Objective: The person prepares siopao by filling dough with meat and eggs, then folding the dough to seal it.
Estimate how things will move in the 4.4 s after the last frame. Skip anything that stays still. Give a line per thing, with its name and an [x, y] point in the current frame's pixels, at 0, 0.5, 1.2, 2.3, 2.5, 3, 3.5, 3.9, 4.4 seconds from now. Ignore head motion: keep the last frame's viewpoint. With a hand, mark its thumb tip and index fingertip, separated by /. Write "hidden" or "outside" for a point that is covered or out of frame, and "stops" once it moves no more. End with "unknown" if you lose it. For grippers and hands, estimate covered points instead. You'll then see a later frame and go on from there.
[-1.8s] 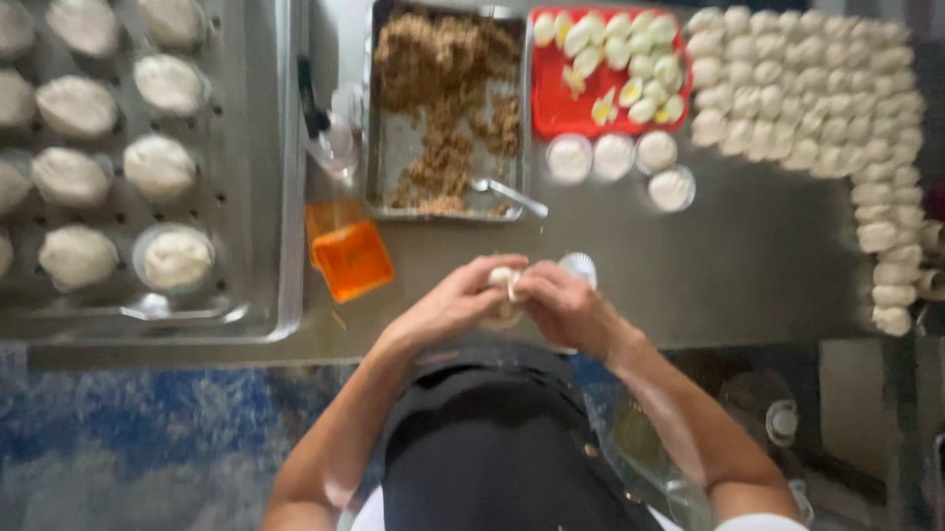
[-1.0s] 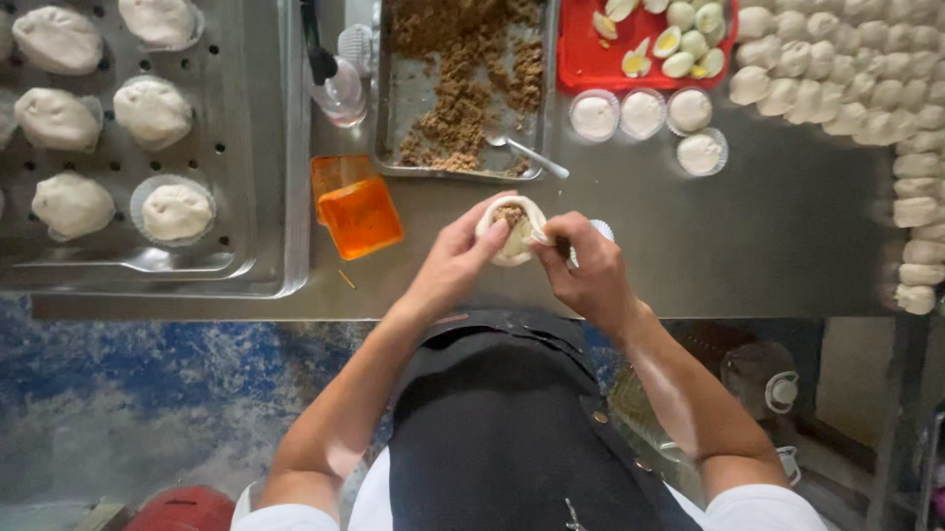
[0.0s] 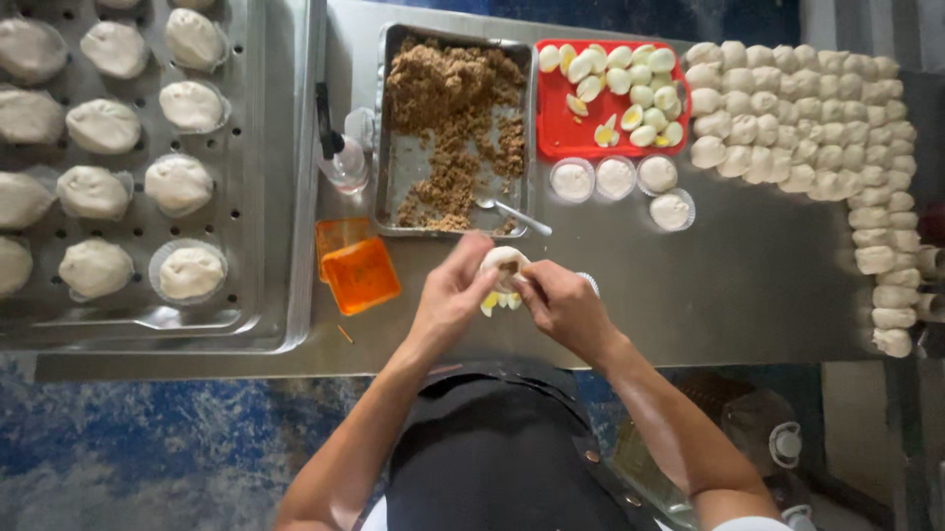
white dough bun: [505, 267] [514, 268] [502, 275] [511, 275] [517, 272] [527, 308] [562, 301] [583, 296] [635, 191]
white paper liner: [586, 282] [586, 282] [586, 282] [586, 282] [586, 282] [586, 282] [559, 304] [563, 306] [637, 193]
left hand: [497, 276]/[494, 238] [495, 274]/[507, 241] [511, 291]/[506, 244] [512, 269]/[509, 234] [492, 240]/[524, 247] [519, 279]/[531, 290] [519, 286]/[525, 302] [534, 279]/[560, 292] [552, 255]/[535, 235]
right hand: [516, 285]/[521, 275] [514, 276]/[519, 254] [525, 285]/[530, 258] [528, 285]/[532, 272] [542, 287]/[550, 246] [525, 336]/[547, 280] [563, 316]/[576, 289] [586, 307]/[596, 278] [631, 211]/[640, 193]

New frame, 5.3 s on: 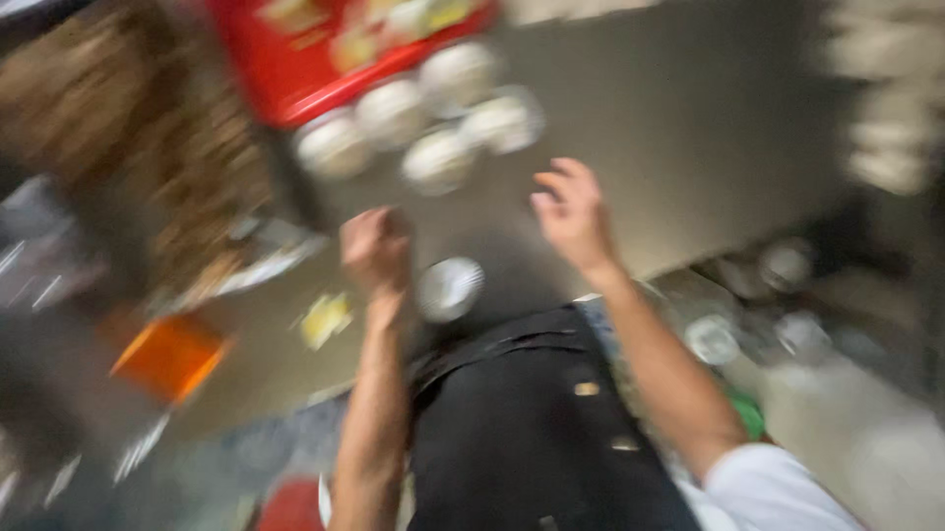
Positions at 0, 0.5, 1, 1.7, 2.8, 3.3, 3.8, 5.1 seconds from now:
white dough bun: hidden [921, 60] [583, 236] [225, 492] [262, 406] [293, 421] [266, 393] [210, 272]
metal spoon: [283, 246] [283, 246] [283, 246] [283, 246] [283, 246] [283, 246] [246, 252] hidden
left hand: [390, 215]/[391, 217] [267, 264]/[227, 267] [338, 246]/[350, 209] [144, 419]/[201, 328] [266, 416]/[274, 399] [292, 427]/[298, 400] [258, 402]/[274, 378] [171, 276]/[183, 251]
right hand: [539, 196]/[542, 177] [922, 57]/outside [589, 240]/[599, 230] [151, 520]/[112, 441] outside outside [243, 289]/[248, 266] [260, 283]/[231, 263]

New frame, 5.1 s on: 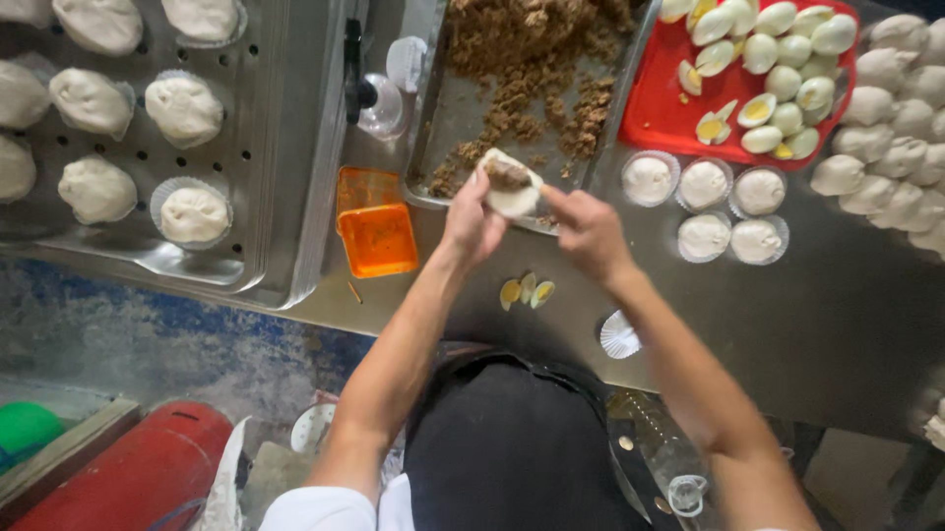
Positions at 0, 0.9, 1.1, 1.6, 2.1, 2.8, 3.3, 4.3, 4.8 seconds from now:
white dough bun: [508, 183] [488, 213] [510, 188] [508, 200] [507, 212] [508, 270] [541, 300] [568, 328] [575, 314]
metal spoon: hidden [536, 180] [532, 202] [549, 213] [557, 220] [587, 222] stops
boiled egg wedge: [542, 294] [542, 294] [542, 294] [542, 294] [542, 294] [573, 291] [568, 312] [574, 333] [578, 327]
left hand: [479, 166]/[502, 154] [474, 199]/[490, 187] [487, 175]/[507, 165] [516, 195]/[513, 178] [508, 199]/[511, 185] [500, 264]/[510, 248] [539, 289]/[551, 275] [563, 322]/[578, 288] [569, 331]/[581, 285]
right hand: [555, 217]/[545, 189] [569, 216]/[557, 198] [554, 240]/[548, 209] [571, 250]/[565, 221] [578, 254]/[571, 230] [562, 299]/[581, 283] [567, 319]/[573, 292] [591, 340]/[598, 330] [605, 341]/[612, 311]

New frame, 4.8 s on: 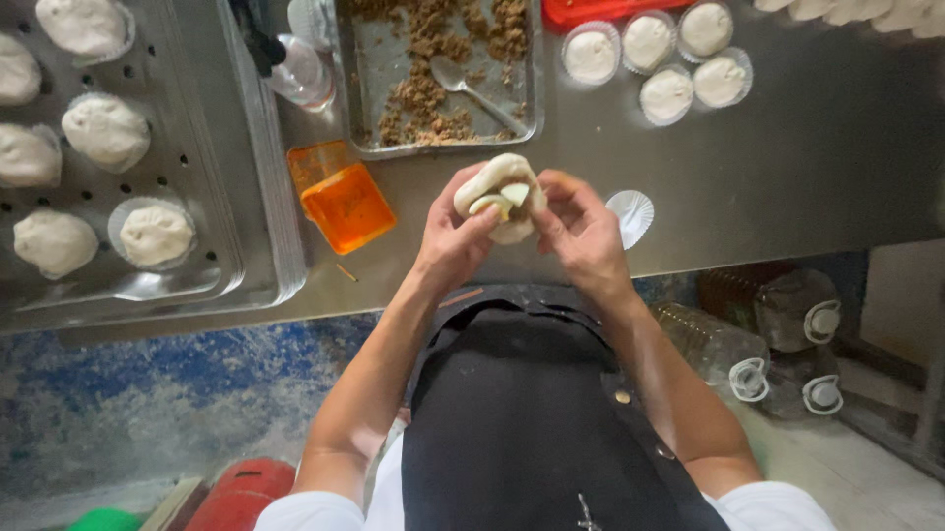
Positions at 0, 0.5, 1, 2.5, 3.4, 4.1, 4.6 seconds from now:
white dough bun: [501, 196] [511, 211] [509, 204] [517, 187] [493, 207] [505, 223] [511, 201]
left hand: [496, 212]/[498, 165] [507, 213]/[516, 173] [510, 208]/[514, 173] [502, 192]/[515, 145] [521, 276]/[490, 163] [508, 231]/[530, 179] [486, 206]/[515, 161]
right hand: [539, 212]/[539, 183] [537, 214]/[539, 198] [528, 213]/[526, 201] [514, 217]/[525, 177] [528, 221]/[542, 189] [526, 239]/[530, 195] [526, 215]/[534, 192]

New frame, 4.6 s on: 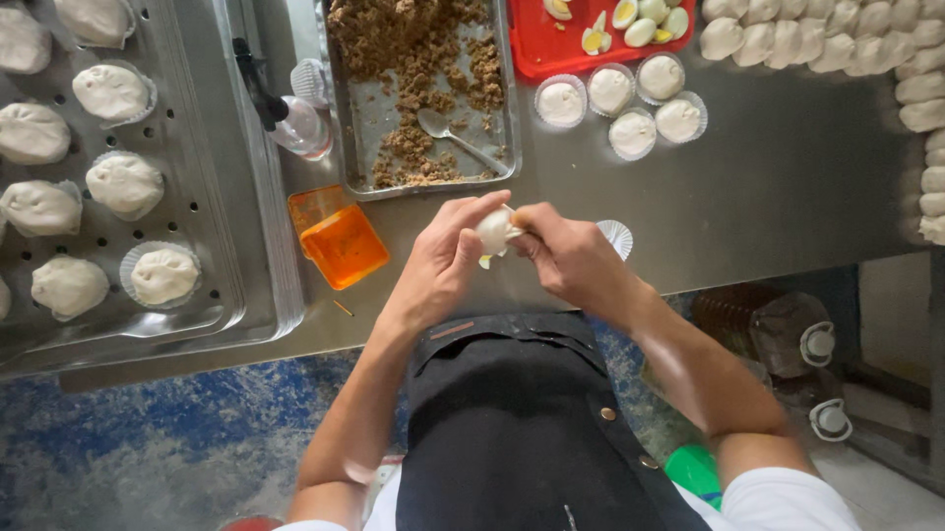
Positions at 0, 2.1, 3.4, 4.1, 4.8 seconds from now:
white dough bun: [496, 232] [534, 177] [536, 157] stops
white dough bun: hidden hidden [666, 216] [382, 272] [363, 268]
metal spoon: [461, 142] [461, 142] [461, 142] [461, 142] [372, 88]
white paper liner: [613, 239] [546, 175] [536, 158] stops
left hand: [472, 233]/[497, 196] [554, 243]/[554, 233] [638, 151]/[688, 141] [371, 212]/[385, 183] [344, 258]/[364, 254]
right hand: [510, 243]/[516, 222] [585, 169]/[618, 122] [683, 222]/[693, 189] [416, 267]/[411, 251] [391, 104]/[386, 97]

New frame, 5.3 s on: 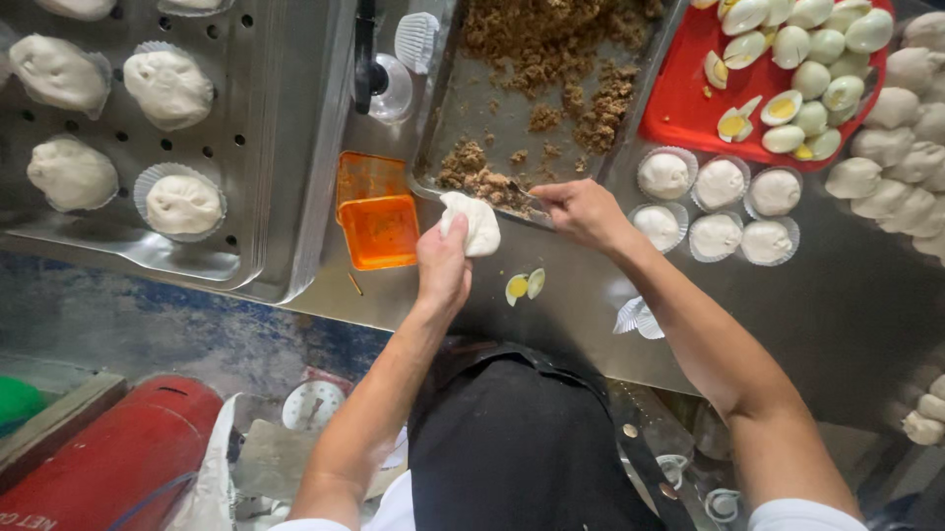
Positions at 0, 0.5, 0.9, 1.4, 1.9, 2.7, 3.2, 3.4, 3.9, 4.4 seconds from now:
white dough bun: [471, 224] [514, 184] [517, 186] [487, 227] [529, 200] [500, 298] [519, 315] [513, 313] [502, 313] [535, 332]
metal spoon: [524, 196] [531, 184] [573, 175] [543, 196] [563, 223] [612, 231] stops
boiled egg wedge: [515, 288] [515, 288] [515, 288] [515, 288] [515, 288] [515, 288] [515, 288] [515, 288] [539, 297] [526, 314]
boiled egg wedge: [534, 283] [534, 283] [534, 283] [534, 283] [534, 283] [565, 302] stops
left hand: [460, 217]/[474, 207] [485, 171]/[511, 161] [515, 169]/[520, 155] [477, 210]/[488, 196] [511, 186]/[529, 175] [505, 291]/[507, 273] [527, 312]/[528, 296] [522, 312]/[523, 297] [511, 311]/[511, 296] [537, 329]/[542, 306]
right hand: [551, 205]/[534, 190] [565, 221]/[554, 193] [597, 229]/[597, 200] [577, 210]/[566, 195] [587, 264]/[585, 234] [573, 313]/[575, 303] [573, 307]/[579, 302] [594, 308]/[603, 301] [545, 320]/[556, 305] [548, 355]/[549, 341]

